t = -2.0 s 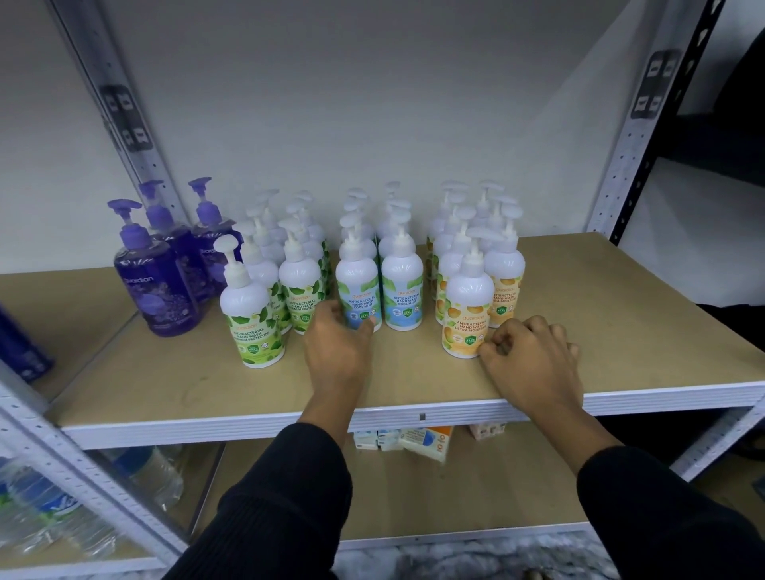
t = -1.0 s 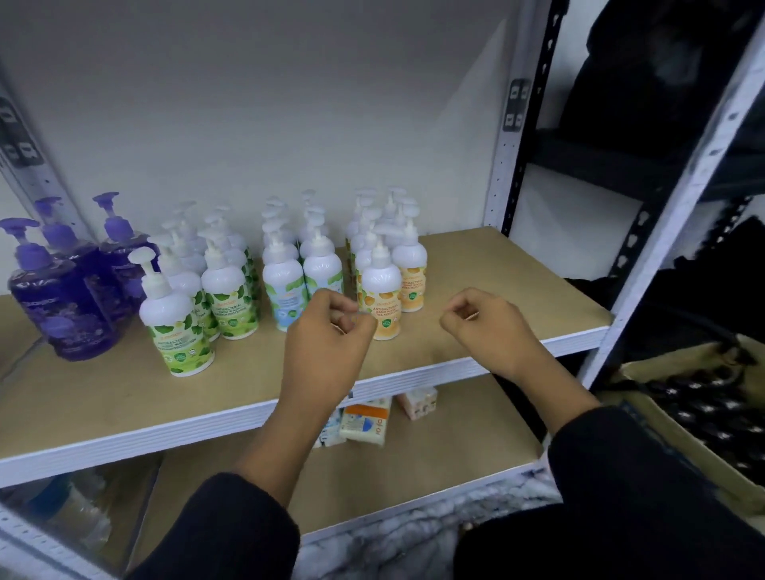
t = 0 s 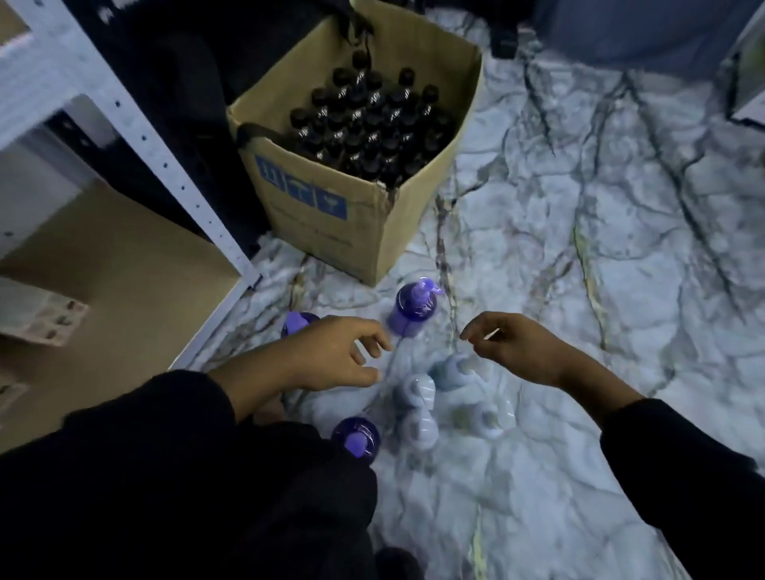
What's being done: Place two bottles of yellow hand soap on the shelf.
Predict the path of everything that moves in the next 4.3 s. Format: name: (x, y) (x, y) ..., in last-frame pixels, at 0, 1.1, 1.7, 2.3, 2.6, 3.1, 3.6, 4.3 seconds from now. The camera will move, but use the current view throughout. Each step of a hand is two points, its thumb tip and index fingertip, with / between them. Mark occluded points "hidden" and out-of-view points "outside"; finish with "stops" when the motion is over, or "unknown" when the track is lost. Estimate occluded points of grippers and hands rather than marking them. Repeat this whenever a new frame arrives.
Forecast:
white pump soap bottle with blue label: (414, 392) (395, 362) outside hidden hidden hidden hidden hidden
white pump soap bottle with blue label: (454, 372) (454, 358) (177, 291) hidden hidden hidden hidden hidden
left hand: (380, 377)/(389, 352) (392, 385)/(411, 356) outside unknown
right hand: (477, 346)/(462, 343) (460, 381)/(445, 336) (258, 352)/(169, 213) unknown

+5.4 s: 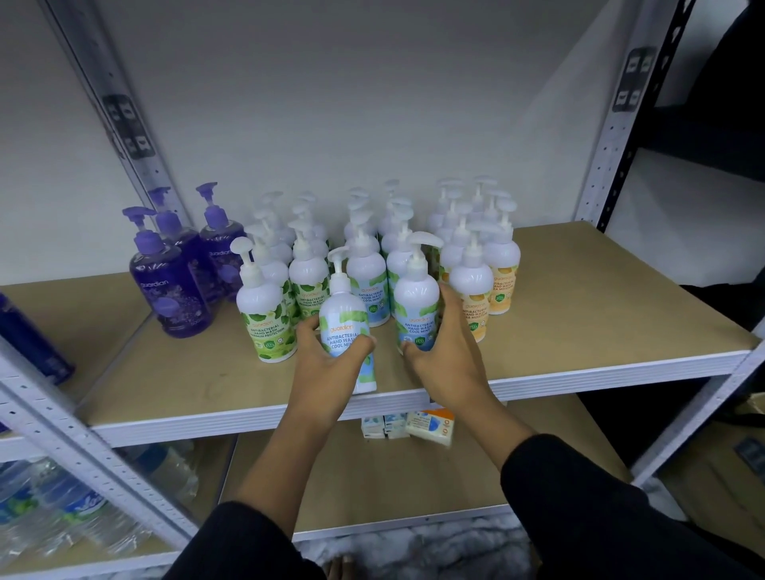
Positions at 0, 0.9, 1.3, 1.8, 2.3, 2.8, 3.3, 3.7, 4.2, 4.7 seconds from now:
white pump soap bottle with blue label: (347, 331) (347, 330) (354, 331) (368, 321) (371, 328) (371, 306) (370, 300) (369, 289) stops
left hand: (370, 336)/(336, 314) (370, 337)/(334, 314) (377, 339)/(340, 309) (392, 331)/(352, 293) (398, 368)/(354, 332) (397, 340)/(354, 313) (394, 333)/(354, 308) (433, 351)/(400, 334) outside outside
right hand: (403, 342)/(431, 282) (404, 334)/(434, 277) (412, 353)/(430, 302) (454, 365)/(461, 370) (451, 364)/(461, 365) (450, 362)/(459, 359) (449, 361)/(458, 358) (491, 350)/(495, 354) outside outside

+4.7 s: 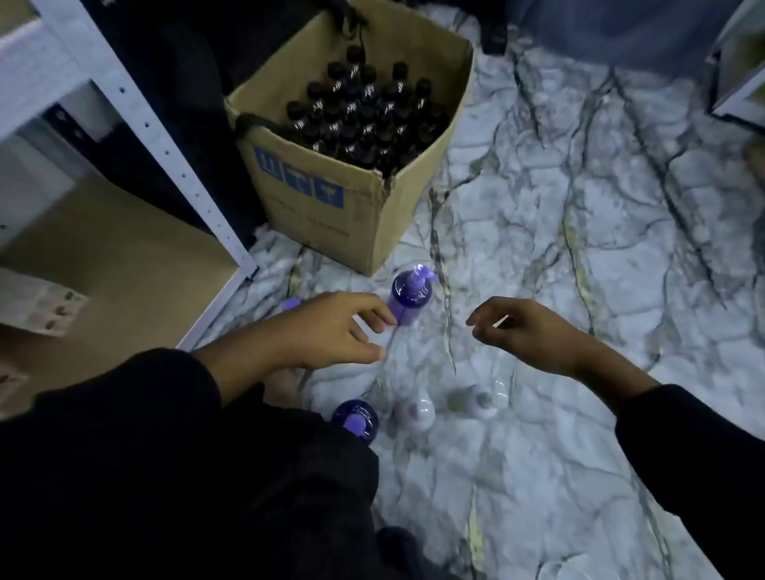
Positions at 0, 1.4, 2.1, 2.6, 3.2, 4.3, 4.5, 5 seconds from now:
white pump soap bottle with yellow label: (415, 414) (409, 350) hidden hidden hidden hidden hidden hidden
white pump soap bottle with green label: (478, 401) (473, 364) outside hidden hidden hidden hidden hidden
left hand: (386, 354)/(395, 325) (402, 372)/(418, 342) unknown
right hand: (473, 329)/(467, 328) (468, 395)/(461, 347) outside unknown

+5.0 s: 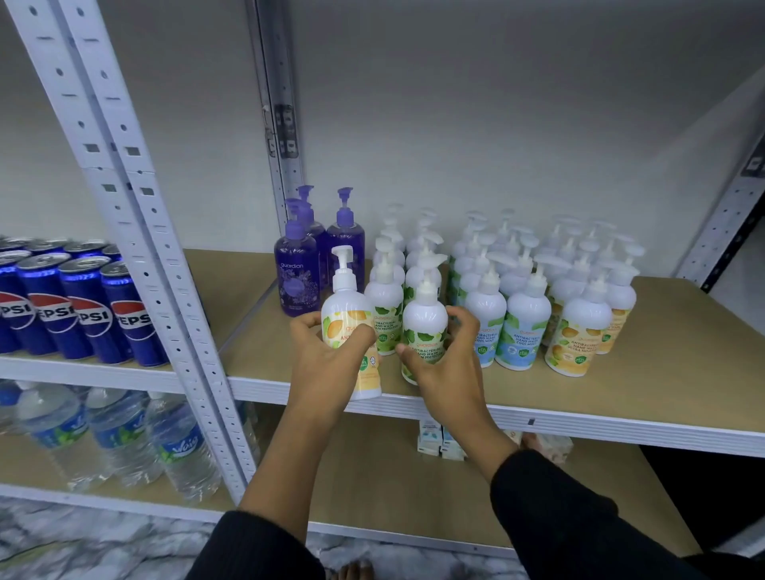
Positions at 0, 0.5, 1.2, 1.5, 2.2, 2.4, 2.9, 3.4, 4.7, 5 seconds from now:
white pump soap bottle with yellow label: (350, 335) (345, 335) (356, 334) (362, 335) (535, 380) (618, 392) (663, 355) (648, 353) (625, 332) (625, 334)
white pump soap bottle with green label: (424, 331) (425, 325) (422, 311) (422, 308) (421, 315) stops
left hand: (374, 331)/(336, 314) (370, 335)/(331, 315) (382, 335)/(345, 316) (390, 337)/(351, 315) (559, 388)/(518, 345) (639, 401)/(606, 359) (686, 377)/(658, 336) (669, 392)/(626, 364) (637, 364)/(603, 353) (649, 368)/(620, 359)
right hand: (399, 346)/(442, 309) (412, 362)/(448, 310) (414, 344)/(440, 298) (416, 347)/(446, 300) (616, 369)/(626, 380) (663, 374)/(661, 378) (666, 372)/(661, 368) (672, 374)/(663, 370) (674, 374)/(666, 371) (678, 375)/(675, 375)

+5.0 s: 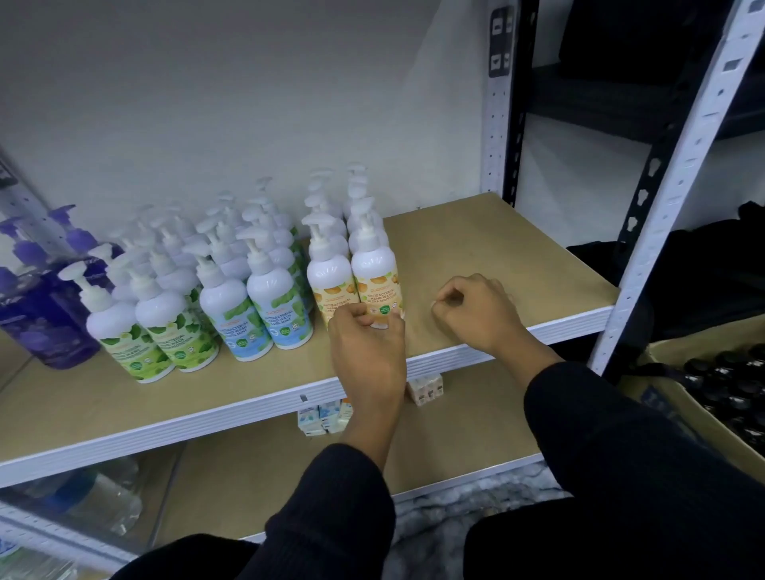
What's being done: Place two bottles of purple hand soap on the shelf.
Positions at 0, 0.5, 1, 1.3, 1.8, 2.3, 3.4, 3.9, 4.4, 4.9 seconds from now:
purple pump soap bottle: hidden (630, 551) (630, 551) (630, 551) (631, 554) (615, 507) outside outside outside outside
purple pump soap bottle: hidden outside outside outside outside outside (123, 398) (71, 442) (88, 443) (83, 445)
left hand: (395, 308)/(368, 307) (538, 379)/(535, 369) (602, 521)/(604, 499) outside/(618, 533) outside/(627, 542) (592, 536)/(591, 488) (34, 423)/outside outside (37, 434)/(16, 405) (28, 435)/outside
right hand: (436, 302)/(435, 302) (584, 369)/(580, 369) (711, 578)/(711, 579) outside outside outside (129, 385)/(178, 319) (87, 387)/(101, 344) (72, 409)/(148, 349) (61, 439)/(151, 349)

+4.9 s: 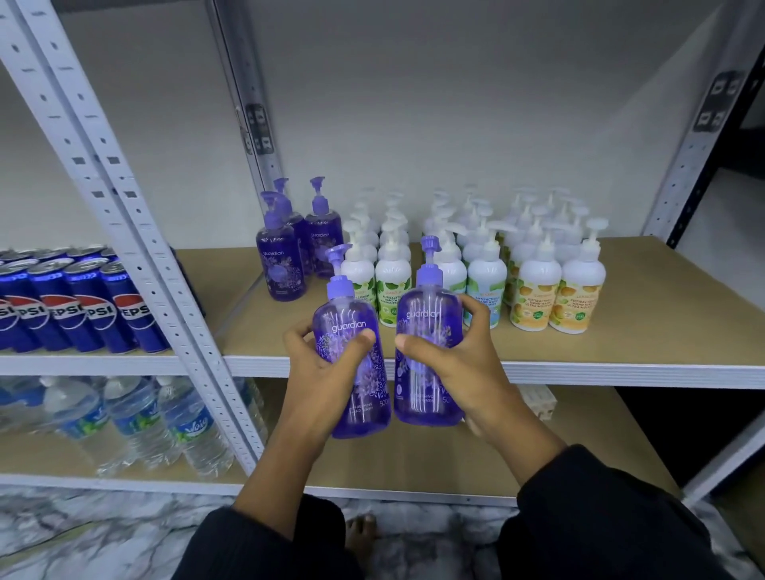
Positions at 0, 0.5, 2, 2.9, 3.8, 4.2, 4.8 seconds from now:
purple pump soap bottle: (351, 359) (304, 303) (254, 324) (256, 321) (258, 319) (259, 319) (267, 304)
purple pump soap bottle: (428, 348) (379, 323) (285, 289) (297, 264) (311, 250) (309, 251) (292, 252)
left hand: (369, 333)/(330, 317) (324, 288)/(284, 266) (272, 308)/(233, 291) (276, 303)/(237, 288) (279, 304)/(240, 286) (280, 305)/(241, 286) (291, 295)/(247, 263)
right hand: (397, 341)/(445, 296) (365, 315)/(409, 274) (280, 297)/(311, 254) (295, 300)/(320, 263) (307, 285)/(338, 252) (302, 293)/(339, 264) (320, 341)/(319, 344)

